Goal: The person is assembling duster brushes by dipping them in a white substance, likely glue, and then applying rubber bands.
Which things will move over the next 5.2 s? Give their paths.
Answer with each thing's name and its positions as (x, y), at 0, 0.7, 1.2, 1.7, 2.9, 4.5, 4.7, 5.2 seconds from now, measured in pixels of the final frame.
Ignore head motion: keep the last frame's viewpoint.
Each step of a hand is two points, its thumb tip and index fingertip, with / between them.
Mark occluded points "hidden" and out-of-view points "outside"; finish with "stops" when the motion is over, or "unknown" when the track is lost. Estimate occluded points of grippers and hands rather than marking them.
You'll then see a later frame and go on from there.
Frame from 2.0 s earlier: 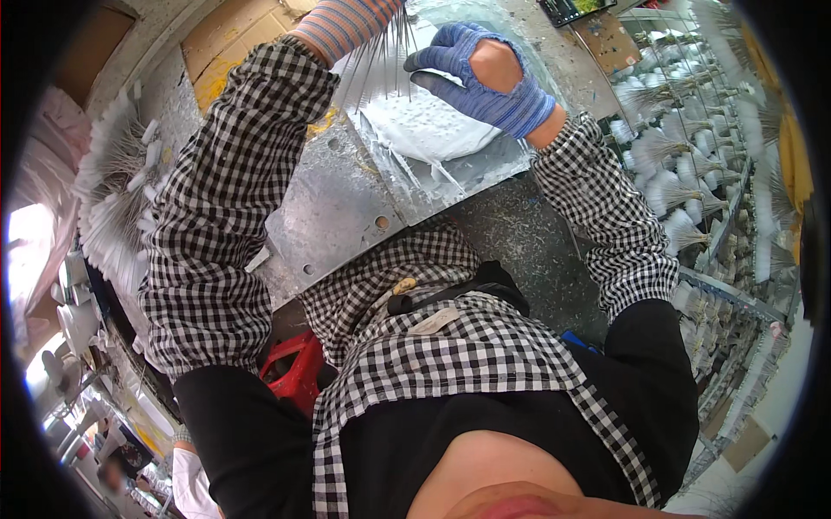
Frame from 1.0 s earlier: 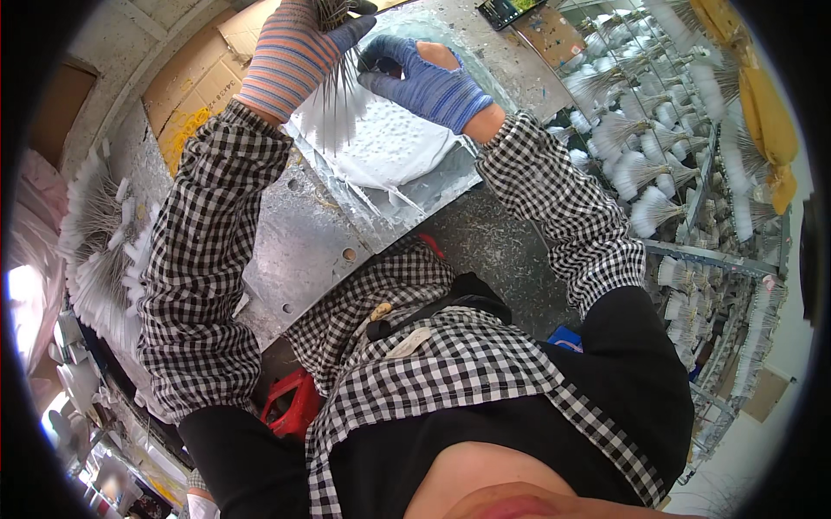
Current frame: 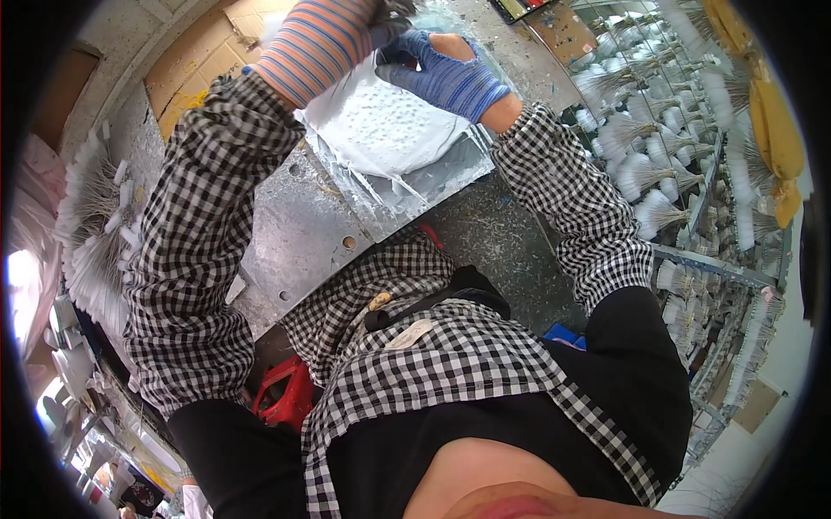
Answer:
bundle of white wire-handled brushes: (351, 71) (385, 96) (354, 49) (262, 229) (260, 242) (212, 267) (202, 275) (75, 365)
left hand: (390, 19)/outside (399, 63)/(471, 37) (387, 42)/outside (243, 227)/(226, 219) (261, 245)/(272, 224) (179, 303)/(184, 266) (167, 330)/(164, 303) unknown
right hand: (372, 75)/(377, 55) (379, 99)/(386, 83) (379, 90)/(374, 68) (470, 169)/(475, 149) (426, 209)/(429, 191) (463, 245)/(465, 233) (406, 271)/(405, 258) unknown

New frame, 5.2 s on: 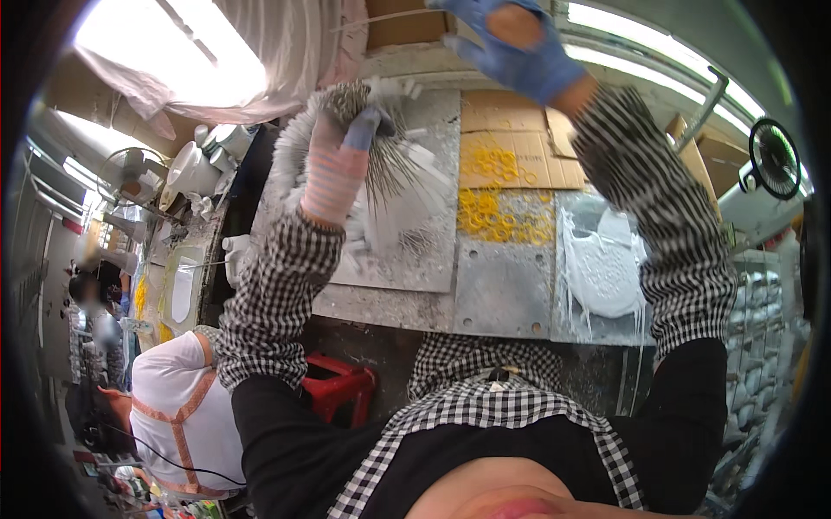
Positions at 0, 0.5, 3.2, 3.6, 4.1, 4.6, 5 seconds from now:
bundle of white wire-handled brushes: (387, 166) (342, 117) hidden hidden hidden hidden hidden
bundle of white wire-handled brushes: (398, 204) (398, 204) (398, 204) (398, 204) (417, 216) (482, 218) (490, 246)
left hand: (372, 105)/(378, 105) (319, 63)/(332, 68) (442, 284)/(449, 258) (419, 228)/(426, 215) (481, 217)/(479, 208) (507, 207)/(514, 190) (520, 233)/(528, 214)
right hand: (452, 39)/(441, 3) (384, 32)/(388, 28) unknown

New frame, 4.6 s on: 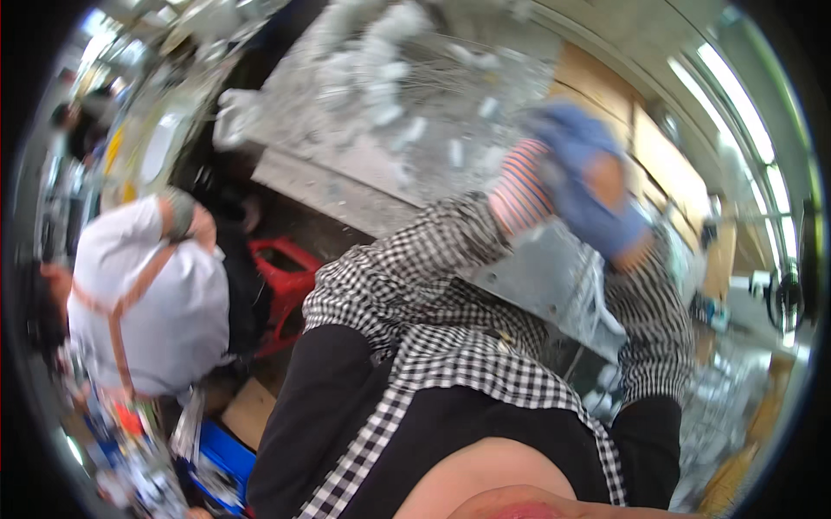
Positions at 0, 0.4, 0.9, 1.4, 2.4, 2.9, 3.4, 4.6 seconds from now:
bundle of white wire-handled brushes: (545, 162) (539, 193) (627, 203) (584, 220) (572, 197) (590, 215) (572, 231) (637, 263)
left hand: (569, 161)/(579, 147) (559, 191)/(570, 174) (590, 202)/(590, 166) (575, 148)/(571, 109) (572, 164)/(590, 165) (588, 209)/(608, 215) (561, 218)/(584, 226) (668, 253)/(678, 261)
right hand: (554, 170)/(543, 124) (548, 200)/(543, 158) (525, 200)/(527, 140) (518, 238)/(516, 168) (516, 200)/(524, 187) (515, 210)/(526, 194) (512, 223)/(523, 203) (602, 236)/(616, 229)

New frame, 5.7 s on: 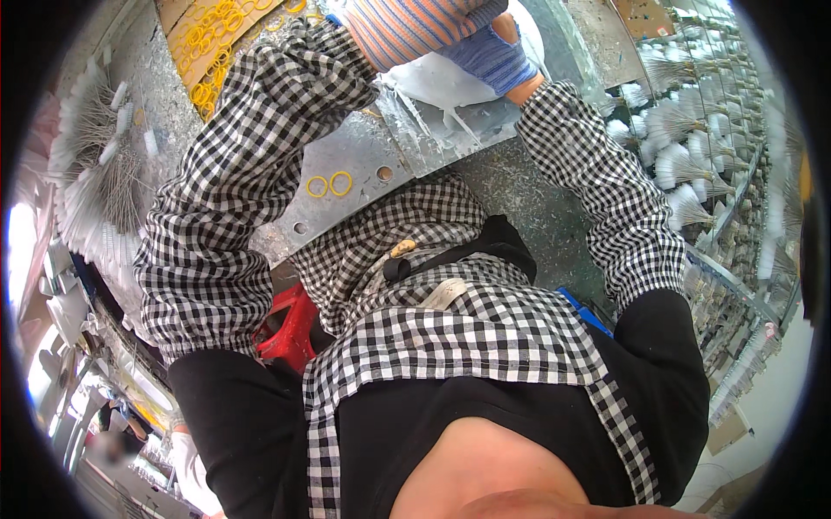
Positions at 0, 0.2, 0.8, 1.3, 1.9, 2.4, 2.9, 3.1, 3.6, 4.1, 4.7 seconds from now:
bundle of white wire-handled brushes: (454, 52) (453, 49) (451, 21) (144, 185) (235, 172) (236, 172) (266, 155) (293, 128) (205, 274) (196, 345) (268, 225)
yellow rubber band: (340, 183) (340, 183) (340, 183) (340, 183) (321, 137) (252, 101) (270, 67) outside hidden hidden hidden
left hand: outside outside (454, 32)/outside (203, 193)/(200, 196) (262, 153)/(271, 124) (256, 106)/(265, 111) (329, 143)/(328, 94) (328, 134)/(328, 100) (246, 198)/(218, 157) (212, 325)/(188, 304) (340, 230)/(317, 209)
right hand: (433, 31)/(424, 4) (435, 30)/(428, 4) (396, 60)/(396, 14) (339, 180)/(331, 173) (341, 135)/(339, 126) (324, 102)/(279, 150) (270, 131)/(254, 49) outside (135, 308)/(82, 293) (262, 224)/(257, 217) (284, 135)/(275, 123)

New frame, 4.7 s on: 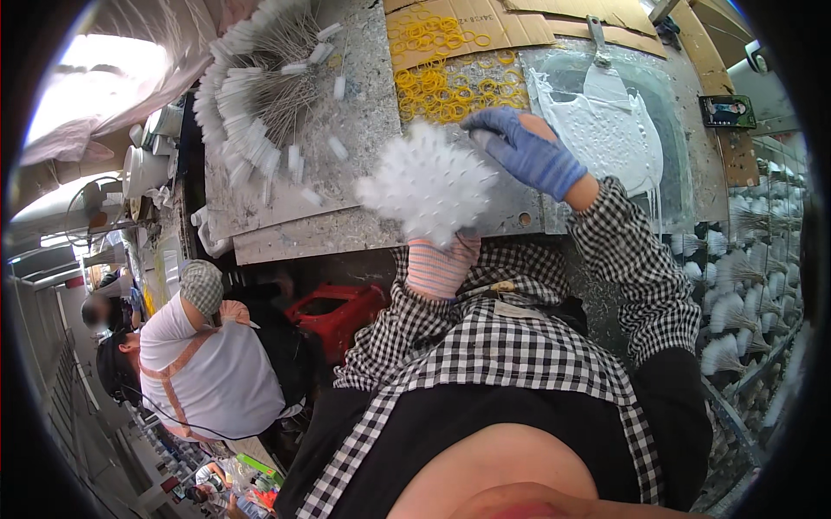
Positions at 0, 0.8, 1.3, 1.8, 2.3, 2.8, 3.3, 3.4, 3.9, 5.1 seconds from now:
bundle of white wire-handled brushes: (426, 188) (450, 176) (486, 129) (537, 125) (596, 122) (595, 122) (593, 131) (591, 128) (432, 93) (329, 182)
yellow rubber band: hidden (386, 121) (493, 60) (565, 92) (609, 119) (605, 117) (608, 129) (606, 124) (385, 58) (313, 193)
left hand: (479, 220)/(467, 199) (408, 136)/(444, 128) (494, 87)/(501, 81) (571, 73)/(568, 52) (587, 114)/(598, 102) (590, 115)/(596, 100) (592, 120)/(597, 110) (591, 119)/(595, 108) (420, 82)/(409, 69) (312, 200)/(323, 183)
right hand: (481, 134)/(474, 124) (562, 139)/(552, 123) (526, 160)/(525, 138) (547, 129)/(555, 106) (576, 137)/(570, 122) (565, 129)/(569, 116) (565, 132)/(565, 126) (564, 131)/(566, 126) (611, 146)/(623, 129) (515, 263)/(515, 246)

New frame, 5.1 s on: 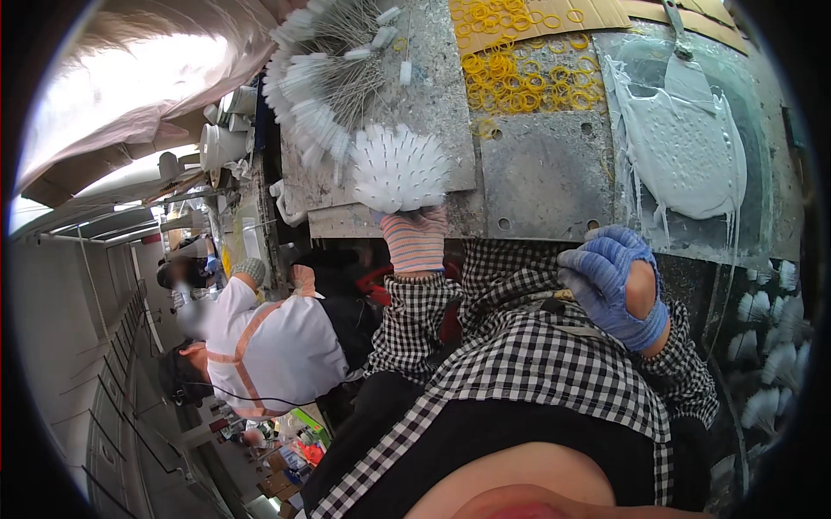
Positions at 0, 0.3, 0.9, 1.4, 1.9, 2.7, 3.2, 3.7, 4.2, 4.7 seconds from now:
bundle of white wire-handled brushes: (399, 171) (422, 175) (498, 123) (613, 124) (632, 123) (656, 136) (597, 107) (351, 96) (297, 77) (310, 61)
yellow rubber band: (376, 185) (371, 205) (443, 65) hidden hidden (671, 133) (540, 62) hidden hidden hidden
left hand: (381, 188)/(393, 171) (377, 180)/(400, 153) (474, 86)/(489, 80) (640, 52)/(639, 31) (671, 83)/(679, 60) (657, 125)/(675, 117) (594, 89)/(603, 86) (302, 50)/(307, 36) (249, 52)/(245, 45) (273, 42)/(263, 26)
right hand: (572, 275)/(572, 258) (576, 274)/(575, 258) (552, 178)/(547, 164) (629, 119)/(639, 107) (636, 117)/(646, 96) (631, 132)/(638, 123) (712, 152)/(718, 145) outside (254, 15)/(245, 14) (256, 15)/outside

